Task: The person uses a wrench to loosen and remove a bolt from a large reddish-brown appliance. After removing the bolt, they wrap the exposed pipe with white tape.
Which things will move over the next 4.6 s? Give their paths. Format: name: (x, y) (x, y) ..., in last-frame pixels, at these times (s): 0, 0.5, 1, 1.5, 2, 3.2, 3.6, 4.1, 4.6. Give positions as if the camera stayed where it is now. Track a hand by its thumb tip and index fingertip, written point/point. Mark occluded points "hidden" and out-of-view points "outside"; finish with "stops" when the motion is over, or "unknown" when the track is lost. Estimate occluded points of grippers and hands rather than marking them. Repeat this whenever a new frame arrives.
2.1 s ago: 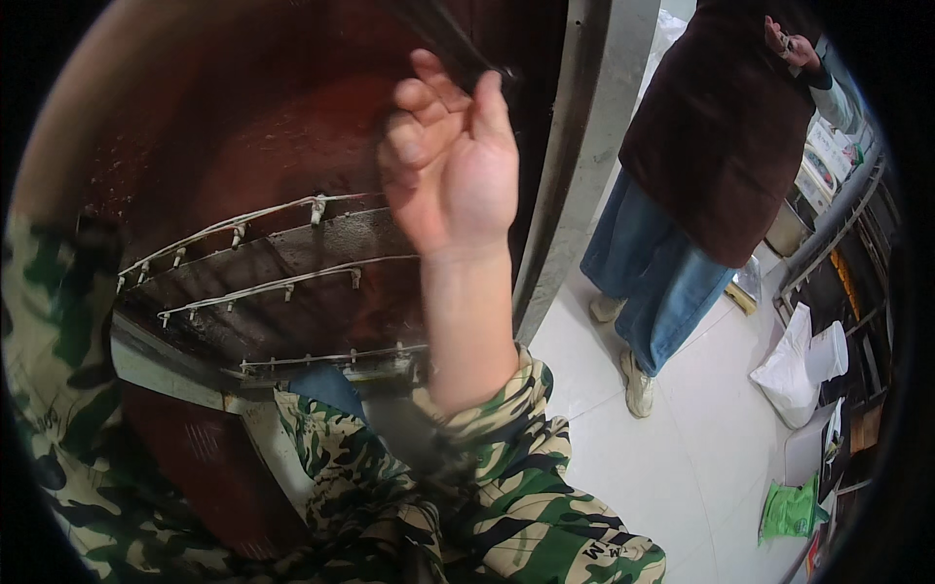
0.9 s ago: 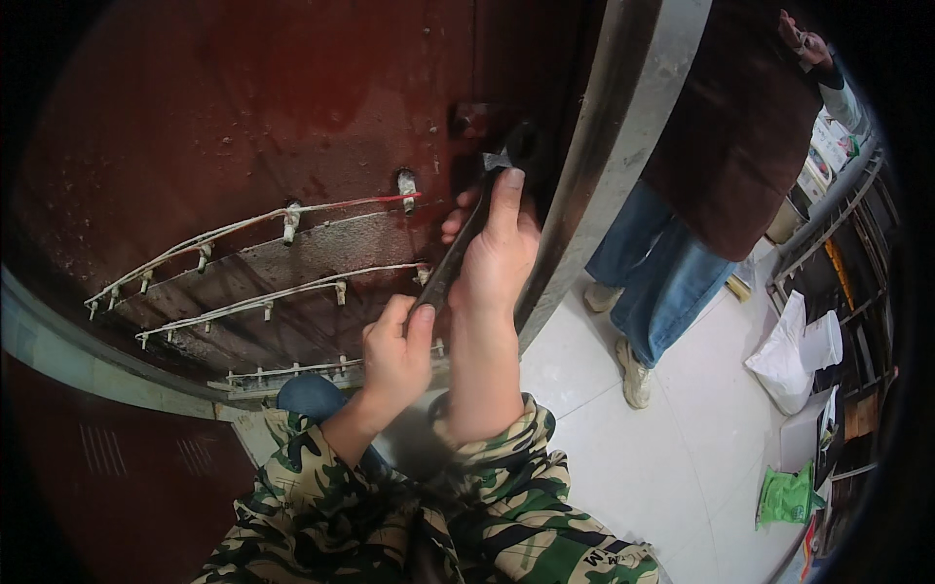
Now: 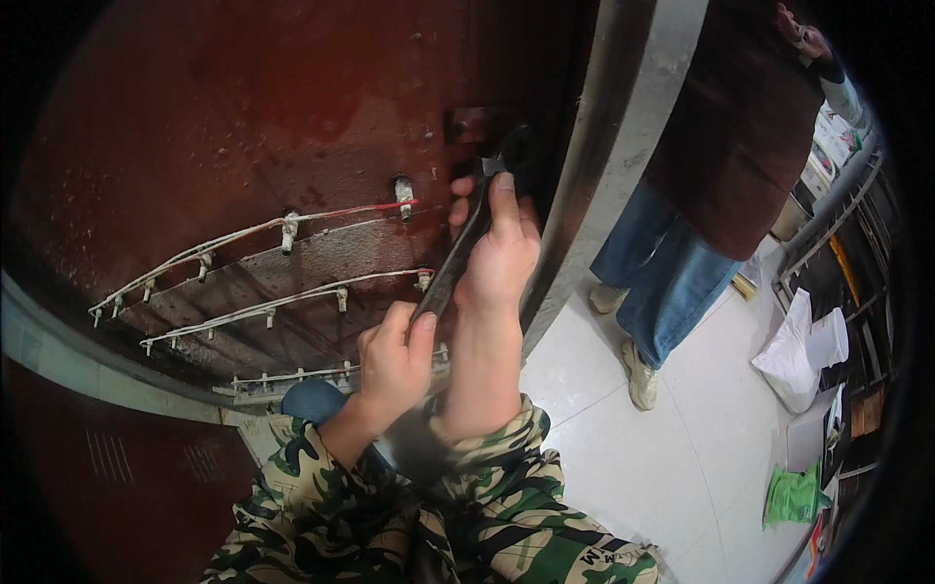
adjustable wrench: (465, 245) (466, 243) (406, 229) (504, 25) (326, 288) (367, 446) (366, 442) (371, 442) (370, 429)
left hand: (425, 314)/(422, 319) (425, 314)/(420, 316) (349, 275)/(325, 276) outside (61, 284)/(85, 268) (352, 461)/(339, 457) (354, 454)/(339, 454) (356, 459)/(341, 455) (364, 452)/(348, 451)
right hand: (506, 176)/(477, 180) (517, 168)/(481, 178) (499, 178)/(460, 210) (419, 276)/(416, 304) (360, 353)/(320, 313) (465, 130)/(470, 151) (473, 126)/(468, 160) (473, 125)/(467, 161) (479, 216)/(467, 248)

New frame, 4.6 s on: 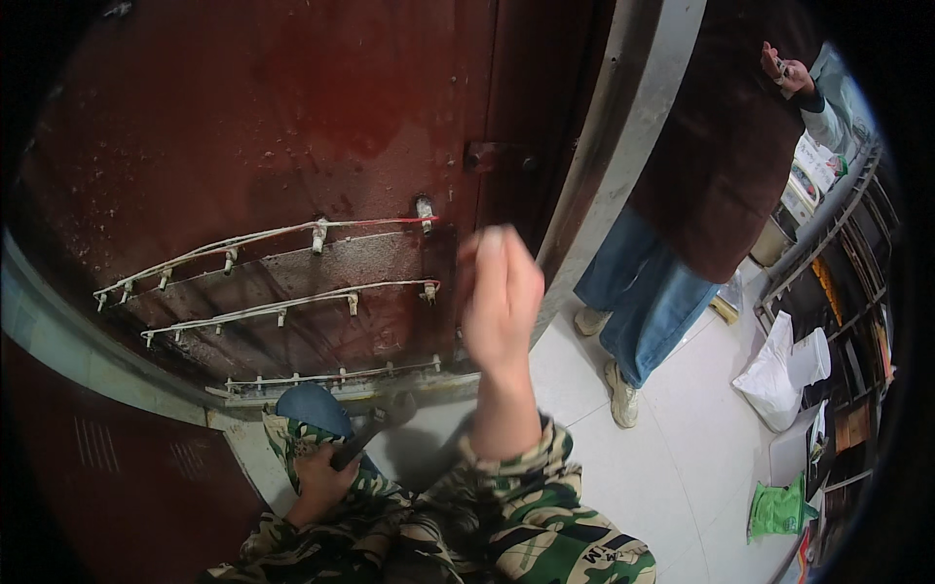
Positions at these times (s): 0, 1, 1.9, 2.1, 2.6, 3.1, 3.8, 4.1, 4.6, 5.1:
adjustable wrench: (362, 435) (473, 259) (470, 254) (468, 254) (457, 254) (505, 141) (458, 270) (468, 270) (470, 258) (480, 260)
left hand: (356, 457)/(340, 456) (444, 313)/(439, 313) (441, 306)/(435, 303) (441, 304)/(436, 301) (428, 298)/(414, 299) (470, 119)/(463, 73) (434, 326)/(413, 320) (451, 329)/(436, 320) (450, 321)/(437, 312) (458, 328)/(451, 324)
right hand: (485, 233)/(472, 261) (506, 209)/(474, 220) (512, 202)/(477, 196) (515, 198)/(475, 200) (517, 191)/(472, 209) (456, 292)/(442, 309) (491, 215)/(465, 232) (493, 216)/(470, 240) (515, 200)/(471, 222) (522, 206)/(478, 218)

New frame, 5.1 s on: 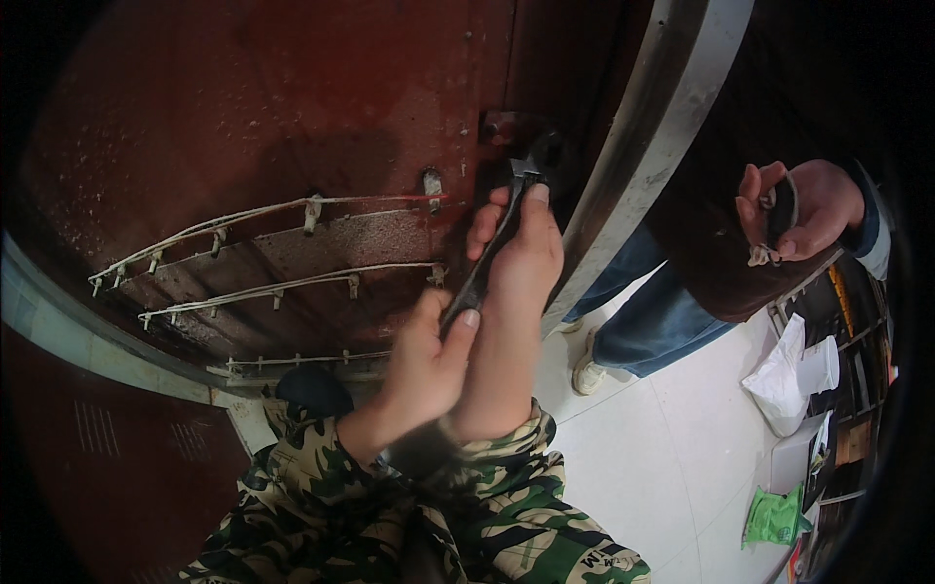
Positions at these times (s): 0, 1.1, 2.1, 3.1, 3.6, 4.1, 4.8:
adjustable wrench: (495, 242) (486, 234) (486, 239) (456, 219) (438, 219) (417, 179) (425, 204)
left hand: (468, 315)/(461, 311) (460, 297)/(454, 314) (461, 310)/(456, 317) (407, 273)/(401, 268) (393, 265)/(386, 252) (349, 214)/(332, 222) (361, 238)/(353, 247)
right hand: (543, 185)/(494, 197) (536, 174)/(488, 190) (537, 175)/(489, 197) (540, 153)/(499, 162) (537, 154)/(489, 158) (531, 155)/(488, 166) (526, 144)/(497, 168)

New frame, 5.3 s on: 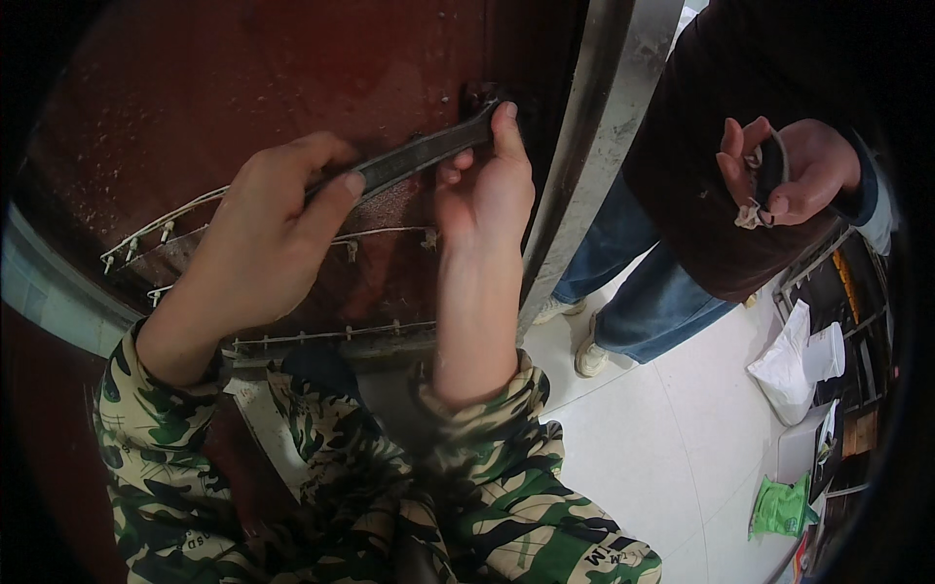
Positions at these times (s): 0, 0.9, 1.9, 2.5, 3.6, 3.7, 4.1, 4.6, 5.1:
adjustable wrench: (412, 156) (418, 173) (432, 184) (423, 177) (455, 188) (455, 186) (455, 189) (447, 188) (415, 158)
left hand: (348, 184)/(348, 184) (365, 205)/(366, 195) (375, 228)/(381, 209) (369, 211)/(373, 194) (405, 236)/(419, 205) (407, 232)/(420, 199) (403, 244)/(417, 206) (393, 236)/(411, 205) (377, 181)/(373, 152)
right hand: (512, 107)/(491, 126) (508, 115)/(490, 142) (514, 122)/(500, 150) (512, 123)/(497, 141) (525, 119)/(501, 121) (530, 119)/(503, 120) (526, 119)/(499, 125) (530, 120)/(495, 126) (517, 112)/(472, 124)

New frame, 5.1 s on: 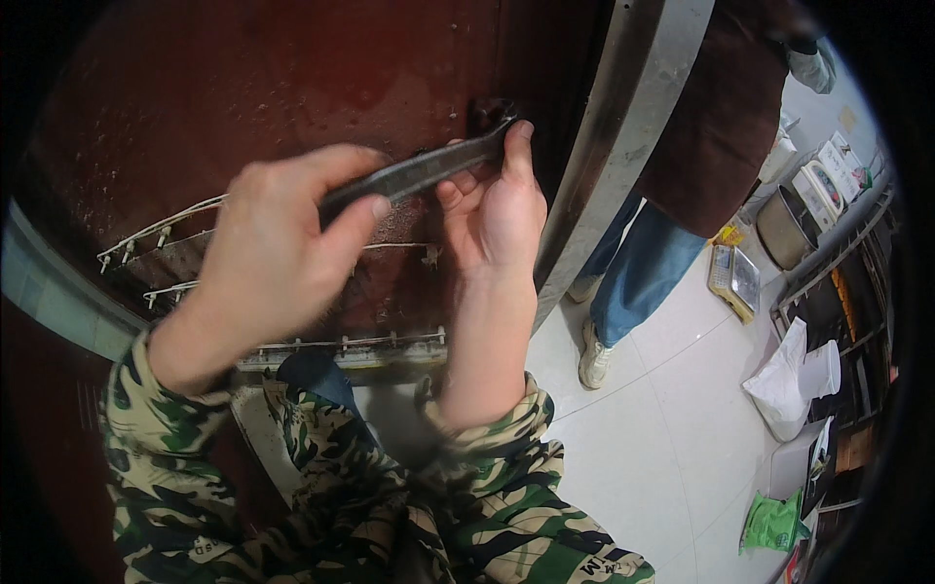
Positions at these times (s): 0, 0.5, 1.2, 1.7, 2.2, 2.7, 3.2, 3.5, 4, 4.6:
adjustable wrench: (421, 171) (503, 54) (277, 308) (358, 441) (367, 437) (369, 433) (365, 428) (373, 430) (368, 429) (376, 444)
left hand: (381, 196)/(378, 164) outside (152, 351)/(117, 328) (322, 439)/(306, 450) (331, 435)/(318, 447) (335, 435)/(322, 443) (335, 433)/(320, 445) (337, 433)/(326, 444) (336, 432)/(323, 442) (380, 444)/(354, 444)
right hand: (528, 126)/(481, 136) (453, 296)/(439, 302) (471, 279)/(467, 280) (492, 106)/(485, 132) (495, 113)/(483, 141) (500, 116)/(488, 146) (495, 127)/(484, 159) (494, 107)/(483, 134) (500, 120)/(486, 143) (388, 462)/(392, 429)

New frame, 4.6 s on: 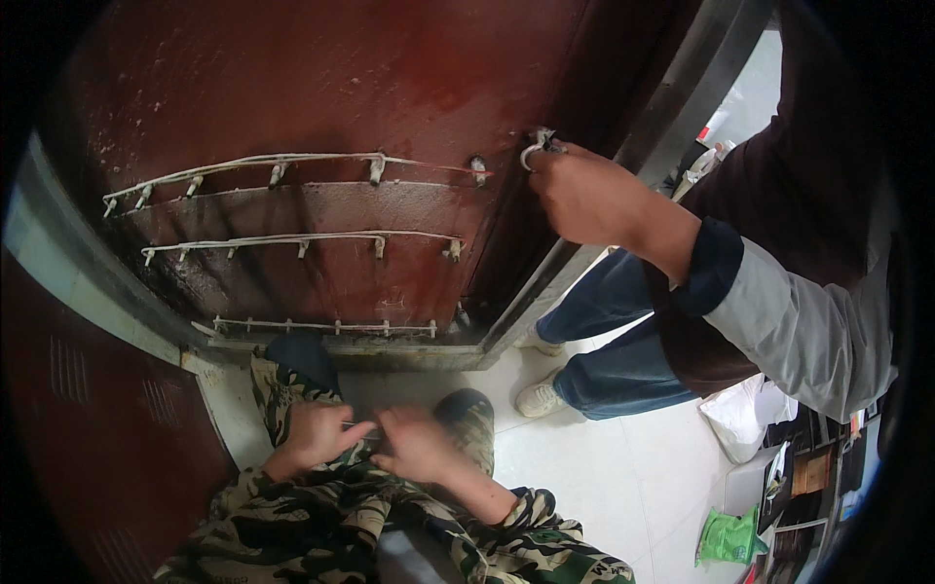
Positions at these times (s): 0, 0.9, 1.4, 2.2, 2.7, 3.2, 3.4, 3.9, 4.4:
adjustable wrench: (365, 428) (494, 476) hidden hidden (516, 426) (494, 432) (477, 478) (472, 476) (523, 454)
black piece with white tape: (542, 149) (542, 149) (542, 149) (542, 149) (542, 149) (612, 254) (383, 192) (400, 223) (456, 272)
left hand: (369, 428)/(341, 428) (349, 402)/(337, 388) (345, 406)/(333, 392) (354, 409)/(342, 397) (477, 269)/(484, 244) (589, 194)/(619, 195) (518, 254)/(556, 232) (504, 256)/(535, 234) (475, 251)/(476, 225)
right hand: (376, 447)/(382, 413) (478, 486)/(479, 494) (466, 486)/(464, 492) (464, 490)/(466, 497) (508, 423)/(515, 421) (487, 425)/(494, 427) (489, 486)/(499, 491) (463, 495)/(463, 499) (516, 461)/(513, 467)

